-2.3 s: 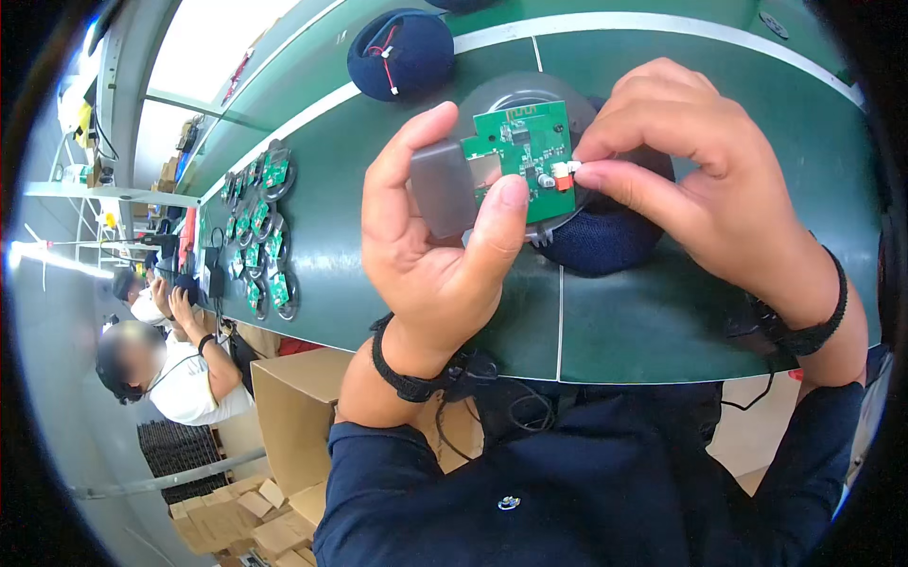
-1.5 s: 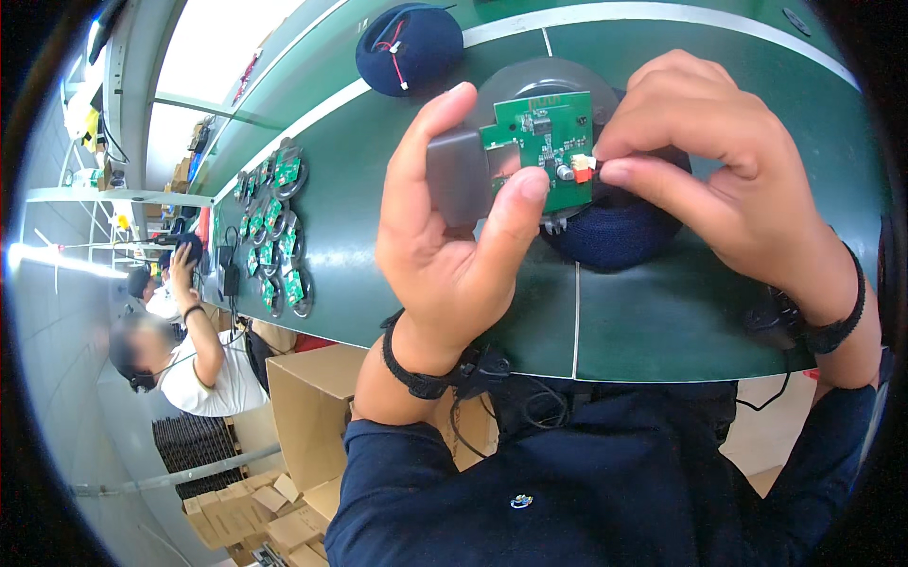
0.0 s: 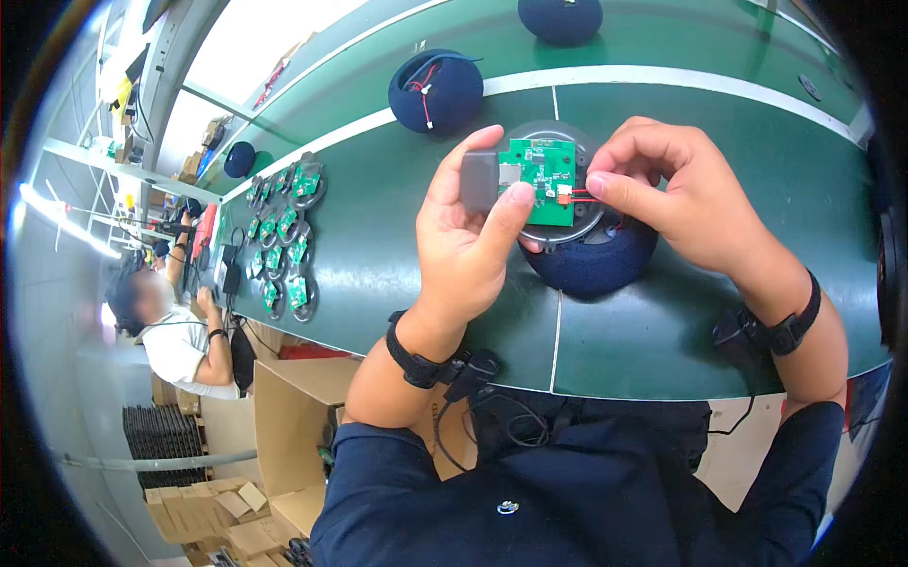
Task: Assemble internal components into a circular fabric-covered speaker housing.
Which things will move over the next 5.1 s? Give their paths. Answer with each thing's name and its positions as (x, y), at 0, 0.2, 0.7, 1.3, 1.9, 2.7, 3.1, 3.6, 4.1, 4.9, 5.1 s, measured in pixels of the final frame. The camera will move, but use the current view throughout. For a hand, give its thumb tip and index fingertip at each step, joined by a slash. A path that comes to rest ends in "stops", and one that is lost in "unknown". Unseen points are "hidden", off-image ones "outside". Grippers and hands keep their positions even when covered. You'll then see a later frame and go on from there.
navy fabric speaker housing: (593, 244) (593, 244) (593, 244) (593, 244) (593, 244) (602, 243) (599, 247) (585, 238) (595, 240) (640, 126) (657, 52)
round cover with green circuit board: (543, 181) (547, 183) (549, 190) (552, 180) (615, 177) (618, 214) (592, 233) (573, 236) (585, 228) (653, 78) (663, 14)
thin gray round pad: hidden hidden hidden hidden (609, 175) (606, 197) (602, 200) hidden hidden outside (533, 16)
left hand: (526, 190)/(493, 128) (532, 195)/(496, 130) (541, 205)/(500, 133) (529, 195)/(491, 127) (549, 220)/(586, 165) (581, 152)/(568, 149) (596, 167)/(575, 160) (611, 154)/(590, 139) (603, 157)/(579, 131) (546, 15)/(536, 1) (548, 34)/(544, 29)
right hand: (595, 190)/(602, 191) (589, 200)/(600, 192) (588, 198)/(598, 192) (599, 171)/(604, 180) (621, 244)/(596, 126) (579, 252)/(603, 143) (584, 244)/(602, 139) (608, 220)/(616, 124) (618, 208)/(622, 127) (638, 113)/(675, 66) (640, 43)/(684, 23)

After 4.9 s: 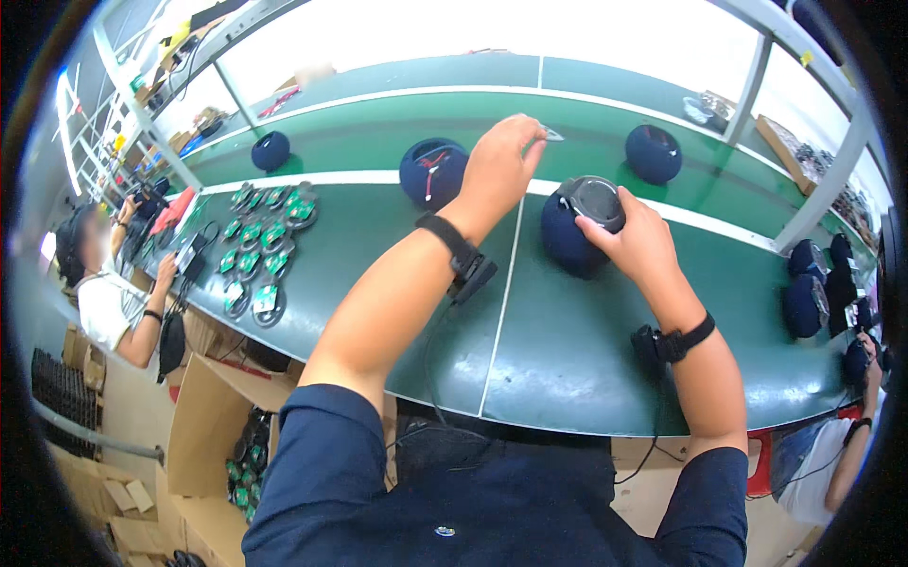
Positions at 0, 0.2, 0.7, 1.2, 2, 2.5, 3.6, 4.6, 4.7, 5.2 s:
navy fabric speaker housing: (579, 231) (606, 183) (600, 157) stops
round cover with green circuit board: (593, 203) (617, 159) (607, 138) stops
thin gray round pad: (549, 135) (529, 135) (531, 158) (531, 171) stops
navy fabric speaker housing: (653, 153) (653, 153) (656, 147) (678, 173) (512, 272) (497, 309) (490, 306) stops
round cover with green circuit board: (267, 303) (267, 303) (267, 303) (267, 303) (295, 304) (438, 286) (463, 245) (477, 265) stops
left hand: (540, 142)/(537, 129) (534, 150)/(532, 146) (530, 168)/(525, 166) (493, 213)/(482, 194) (296, 287)/(272, 274) (418, 279)/(411, 256) (457, 255)/(439, 205) (470, 270)/(456, 221) stops
right hand: (581, 224)/(619, 193) (599, 173)/(640, 160) (636, 138)/(661, 125) (680, 192)/(696, 164) (557, 291)/(562, 228) (519, 316)/(541, 290) (501, 300)/(496, 288) (503, 304)/(506, 295) (503, 305)/(505, 293) (509, 301)/(515, 293)

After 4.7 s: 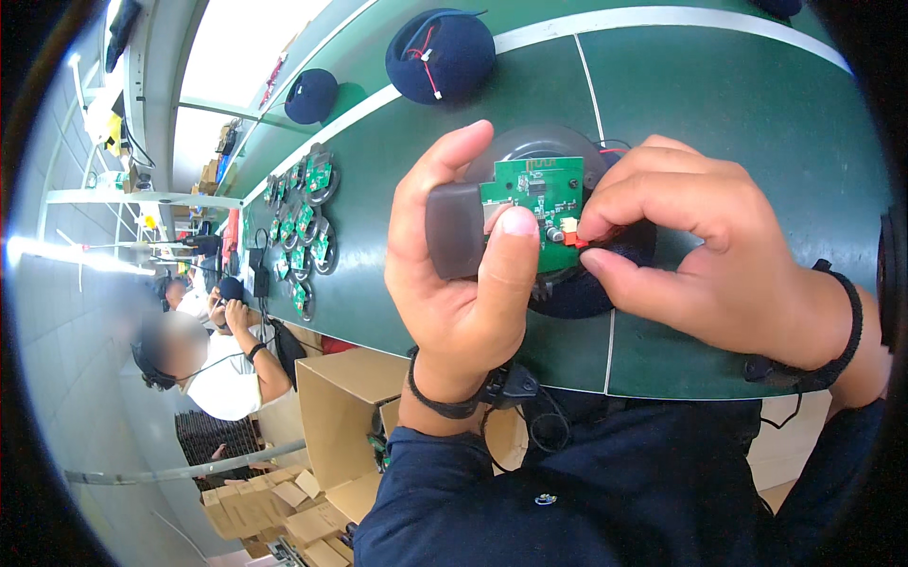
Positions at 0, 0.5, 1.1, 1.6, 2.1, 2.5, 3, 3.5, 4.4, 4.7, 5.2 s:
round cover with green circuit board: (533, 208) (536, 204) (528, 205) (544, 203) (554, 203) (524, 183) (532, 192) (509, 192) (513, 207) (522, 210) (533, 214)
left hand: (519, 212)/(464, 133) (522, 215)/(461, 138) (502, 209)/(445, 136) (526, 212)/(458, 135) (543, 205)/(473, 128) (507, 190)/(440, 124) (512, 207)/(442, 134) (487, 183)/(427, 136) (488, 191)/(429, 147) (499, 195)/(434, 144) (516, 217)/(453, 149)
right hand: (604, 255)/(602, 238) (613, 243)/(620, 228) (608, 237)/(607, 225) (611, 240)/(605, 234) (613, 231)/(617, 225) (619, 178)/(648, 193) (626, 144)/(583, 111) (637, 138)/(605, 139) (632, 196)/(613, 182) (611, 225)/(603, 211) (616, 210)/(608, 200)

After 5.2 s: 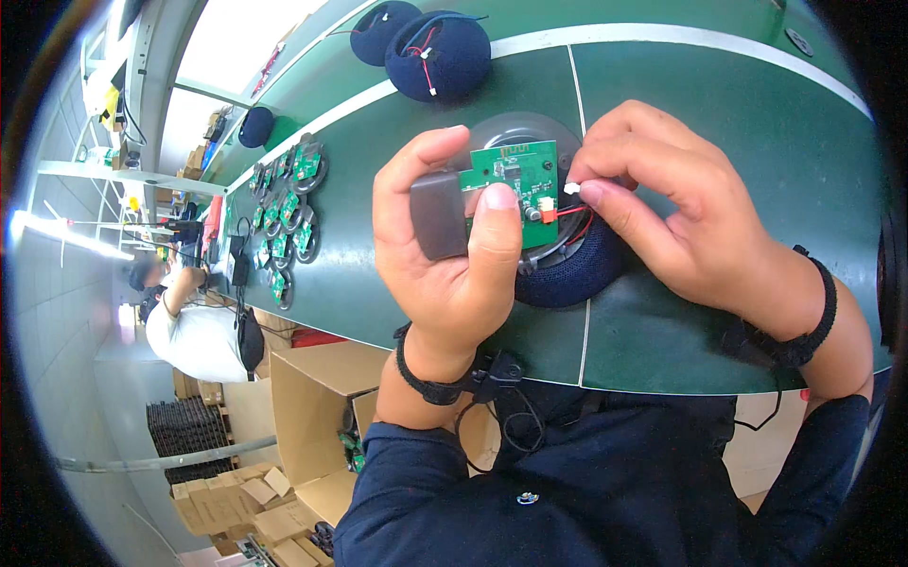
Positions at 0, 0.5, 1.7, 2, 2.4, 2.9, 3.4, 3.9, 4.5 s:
round cover with green circuit board: (515, 190) (533, 190) (528, 170) (527, 171) (530, 174) (516, 170) (503, 163) (555, 182) (555, 184)
left hand: (499, 194)/(445, 130) (530, 210)/(463, 139) (522, 177)/(459, 100) (518, 179)/(459, 102) (527, 173)/(463, 100) (498, 157)/(448, 105) (478, 153)/(418, 97) (502, 225)/(522, 215) (529, 192)/(506, 155)
right hand: (593, 196)/(585, 185) (606, 207)/(610, 201) (578, 199)/(580, 199) (575, 200)/(587, 195) (574, 199)/(583, 196) (591, 150)/(590, 164) (607, 128)/(594, 117) (595, 250)/(563, 144) (578, 257)/(557, 117)

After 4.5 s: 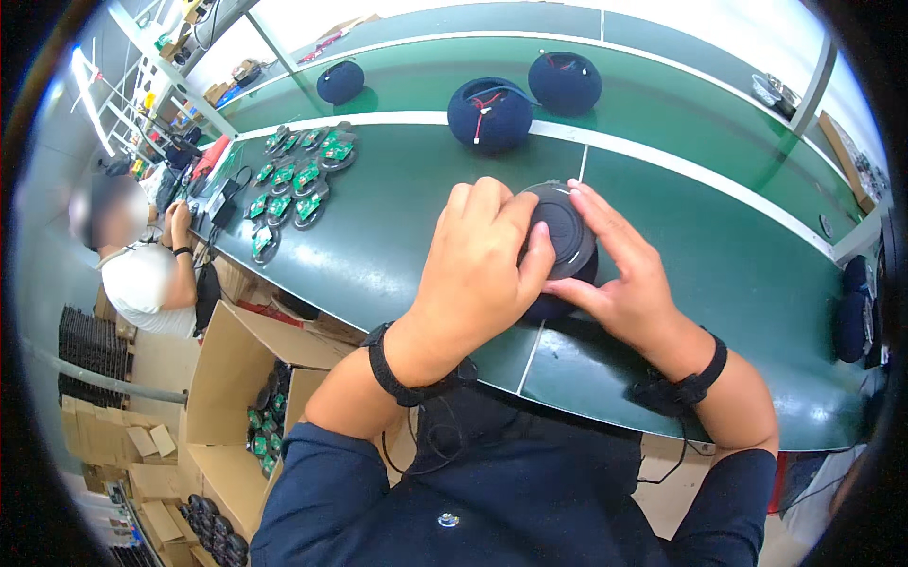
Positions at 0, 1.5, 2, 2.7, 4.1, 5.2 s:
navy fabric speaker housing: (546, 276) (705, 181) (747, 156) (752, 152) (793, 177) (793, 177)
round cover with green circuit board: (553, 231) (719, 162) (758, 145) (761, 140) (804, 166) (804, 166)
thin gray round pad: (553, 230) (643, 149) (668, 142) (701, 134) stops
navy fabric speaker housing: (565, 82) (565, 82) (565, 82) (642, 92) (574, 131) (574, 131)
navy fabric speaker housing: (340, 82) (340, 82) (340, 82) (340, 82) (400, 76) (490, 217)
left hand: (536, 229)/(530, 201) (626, 145)/(624, 141) (667, 138)/(661, 133) (631, 126)/(633, 83) (408, 97)/(388, 72) (377, 189)/(358, 159)
right hand: (549, 289)/(572, 189) (696, 179)/(728, 161) (743, 146)/(768, 149) (735, 157)/(784, 144) (660, 190)/(652, 193) (578, 247)/(576, 201)

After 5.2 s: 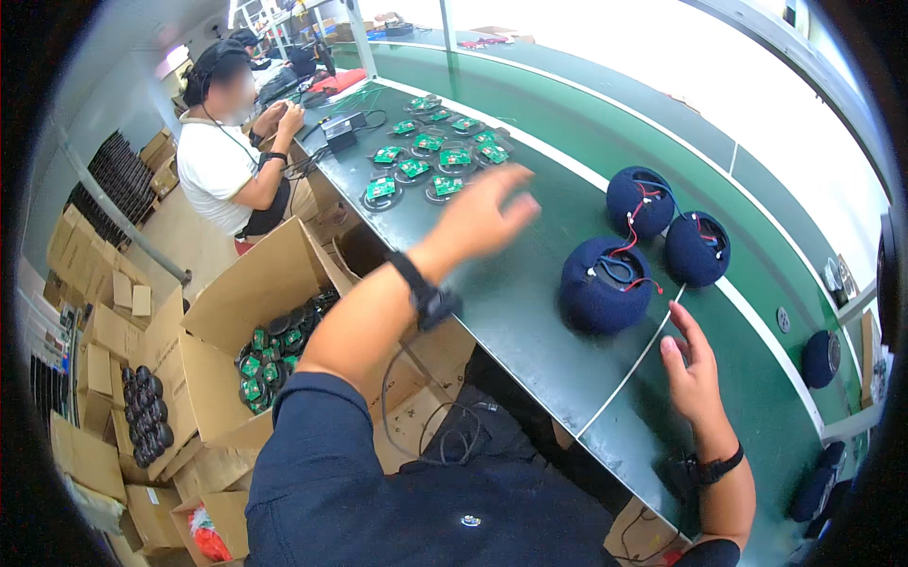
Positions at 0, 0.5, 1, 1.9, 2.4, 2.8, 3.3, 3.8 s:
navy fabric speaker housing: (606, 285) (602, 284) (605, 320) (628, 360) stops
round cover with green circuit board: (455, 160) (450, 147) (555, 243) (640, 294) (647, 298) (647, 315) (652, 318) (652, 322)
left hand: (530, 211)/(522, 175) (456, 155)/(430, 138) (564, 264)/(532, 221) (631, 296)/(619, 243) (634, 305)/(631, 249) (627, 321)/(637, 267) (637, 321)/(638, 259) (636, 327)/(637, 263)
right hand: (662, 343)/(673, 307) (631, 274)/(642, 258) (631, 319)/(641, 293) (666, 342)/(664, 324) (648, 347)/(647, 326) (646, 353)/(643, 346) (647, 357)/(645, 357) (651, 353)/(654, 352)

